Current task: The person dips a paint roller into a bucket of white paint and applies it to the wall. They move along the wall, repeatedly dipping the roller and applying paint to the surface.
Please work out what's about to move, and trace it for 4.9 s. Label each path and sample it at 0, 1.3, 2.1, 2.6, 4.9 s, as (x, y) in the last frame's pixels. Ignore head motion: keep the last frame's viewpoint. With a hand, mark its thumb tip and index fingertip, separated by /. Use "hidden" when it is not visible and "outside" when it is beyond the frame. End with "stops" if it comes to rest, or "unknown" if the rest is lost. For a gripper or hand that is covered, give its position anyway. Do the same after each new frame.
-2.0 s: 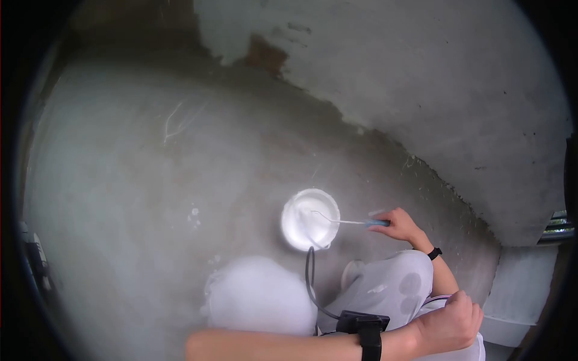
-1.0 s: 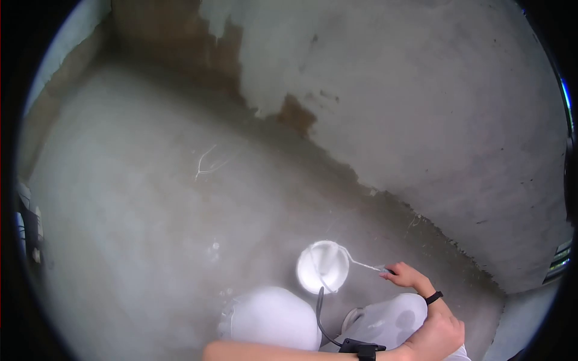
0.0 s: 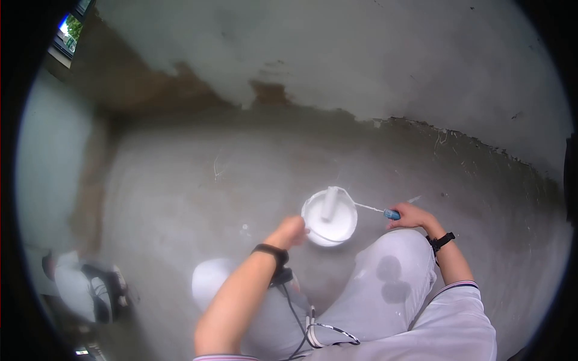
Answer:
small paint roller with blue handle: (358, 204) hidden hidden (128, 11) (253, 46)
small white paint bucket: (329, 218) (150, 254) (74, 243) (73, 222) (157, 193)
left hand: (302, 229)/(305, 226) (85, 273)/(89, 263) (41, 234)/(43, 232) (41, 216)/(40, 212) (115, 177)/(120, 175)

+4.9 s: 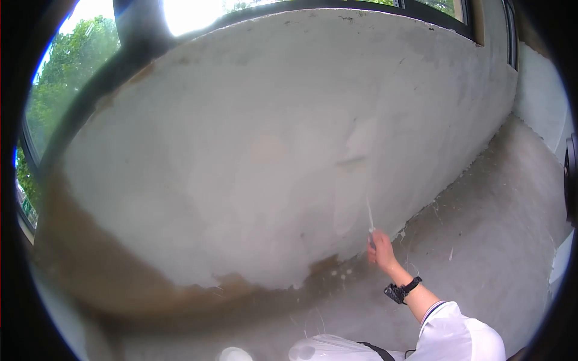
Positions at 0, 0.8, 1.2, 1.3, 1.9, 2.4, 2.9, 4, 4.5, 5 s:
small paint roller with blue handle: (369, 208) (348, 268) (345, 267) (346, 265) (324, 280) (313, 288) (343, 271) (326, 287) (320, 288) (352, 270)
left hand: outside/(201, 359) outside/(197, 341) (241, 356)/(228, 341) (247, 356)/(233, 341) outside/(235, 357) outside/(218, 360) (215, 356)/(218, 353) (218, 355)/(222, 353) (215, 354)/(219, 353) (220, 351)/(224, 351)
right hand: (375, 225)/(370, 235) (356, 281)/(355, 286) (355, 281)/(356, 289) (356, 280)/(358, 287) (330, 285)/(333, 288) (316, 284)/(320, 284) (349, 270)/(348, 274) (333, 289)/(338, 289) (326, 290)/(331, 290) (369, 278)/(364, 285)

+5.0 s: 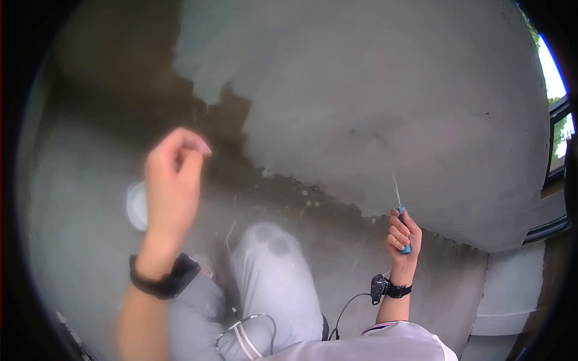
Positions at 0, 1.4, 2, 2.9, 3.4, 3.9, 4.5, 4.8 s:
small paint roller with blue handle: (397, 191) (401, 191) (475, 150) (455, 140) (443, 169) (375, 201) (366, 190) (384, 167)
left hand: (194, 150)/(201, 154) (175, 146)/(185, 154) (203, 172)/(217, 167) (204, 161)/(220, 156) (204, 150)/(220, 144) (171, 160)/(184, 158) (196, 163)/(205, 163) (196, 194)/(207, 192)
right hand: (402, 213)/(397, 214) (394, 216)/(383, 220) (463, 175)/(451, 182) (440, 172)/(429, 181) (435, 191)/(423, 202) (372, 218)/(365, 225) (364, 213)/(355, 223) (384, 200)/(376, 208)

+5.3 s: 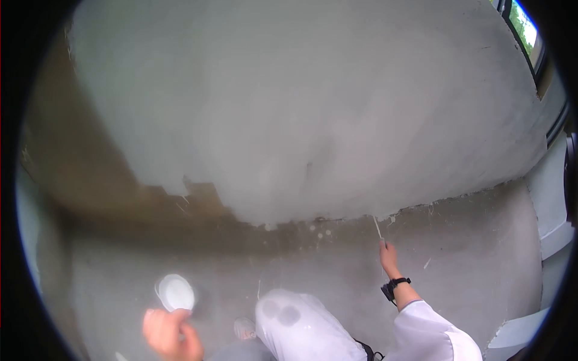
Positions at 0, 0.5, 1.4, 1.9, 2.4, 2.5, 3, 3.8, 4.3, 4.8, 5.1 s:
small paint roller with blue handle: (377, 225) (324, 190) (345, 115) (369, 141) (369, 189) (362, 201) (410, 135) (462, 88) (381, 209) (476, 62) (423, 121)
left hand: (176, 316)/(183, 309) (183, 308)/(190, 302) (174, 294)/(179, 285) (163, 284)/(169, 277) (177, 268)/(183, 263) (186, 267)/(192, 262) (185, 287)/(191, 283) (176, 281)/(184, 272) (171, 274)/(178, 265) (183, 275)/(189, 267) (188, 268)/(194, 260)
right hand: (382, 244)/(383, 250) (336, 208)/(340, 212) (351, 156)/(347, 173) (371, 177)/(361, 185) (371, 207)/(362, 214) (365, 219)/(357, 228) (407, 171)/(394, 178) (462, 128)/(452, 134) (384, 227)/(377, 237) (477, 91)/(467, 106) (422, 148)/(412, 162)

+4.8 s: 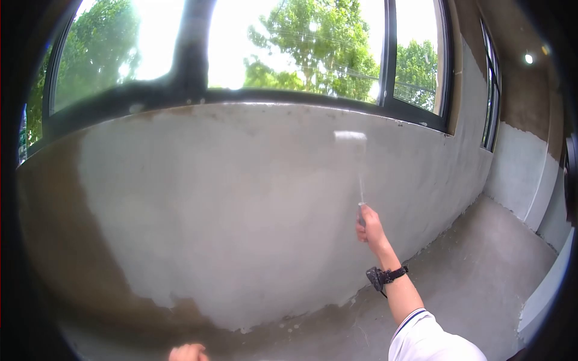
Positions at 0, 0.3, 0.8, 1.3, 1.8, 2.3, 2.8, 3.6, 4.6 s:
small paint roller with blue handle: (361, 184) (332, 238) (330, 200) (314, 303) (303, 325) (304, 305) (310, 315) (380, 251) (345, 285)
left hand: (201, 354)/(203, 350) (204, 350)/(206, 345) (211, 348)/(214, 346) (194, 360)/(197, 355) (186, 358)/(190, 355) (186, 358)/(187, 353) outside outside (194, 358)/(198, 353)
right hand: (364, 207)/(359, 221) (335, 258)/(330, 268) (333, 227)/(329, 240) (317, 317)/(313, 324) (311, 332)/(312, 338) (314, 305)/(308, 310) (315, 313)/(312, 317) (398, 265)/(385, 264) (349, 284)/(346, 286)

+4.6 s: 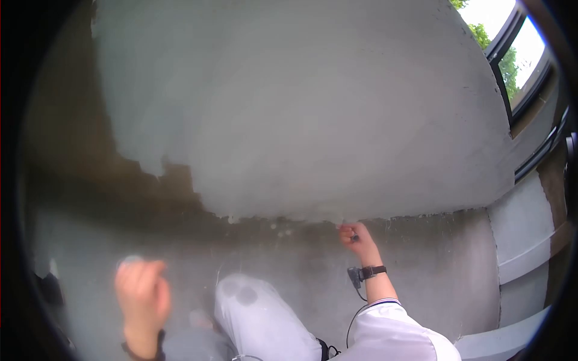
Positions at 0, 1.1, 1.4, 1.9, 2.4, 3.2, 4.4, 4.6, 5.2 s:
small paint roller with blue handle: (341, 222) (400, 199) (390, 189) (298, 217) (284, 213) (254, 209) (232, 147) (224, 49) (215, 21)
left hand: (155, 277)/(160, 272) (169, 271)/(175, 265) (179, 268)/(184, 259) (152, 278)/(154, 267) (147, 281)/(149, 270) (143, 283)/(143, 271) (124, 285)/(126, 279) (127, 278)/(128, 274) (135, 275)/(136, 272)
right hand: (346, 223)/(343, 224) (413, 215)/(401, 215) (405, 216)/(392, 216) (310, 224)/(305, 224) (284, 211)/(285, 213) (258, 205)/(264, 208) (229, 133)/(239, 143) outside/(241, 26) outside/(204, 24)

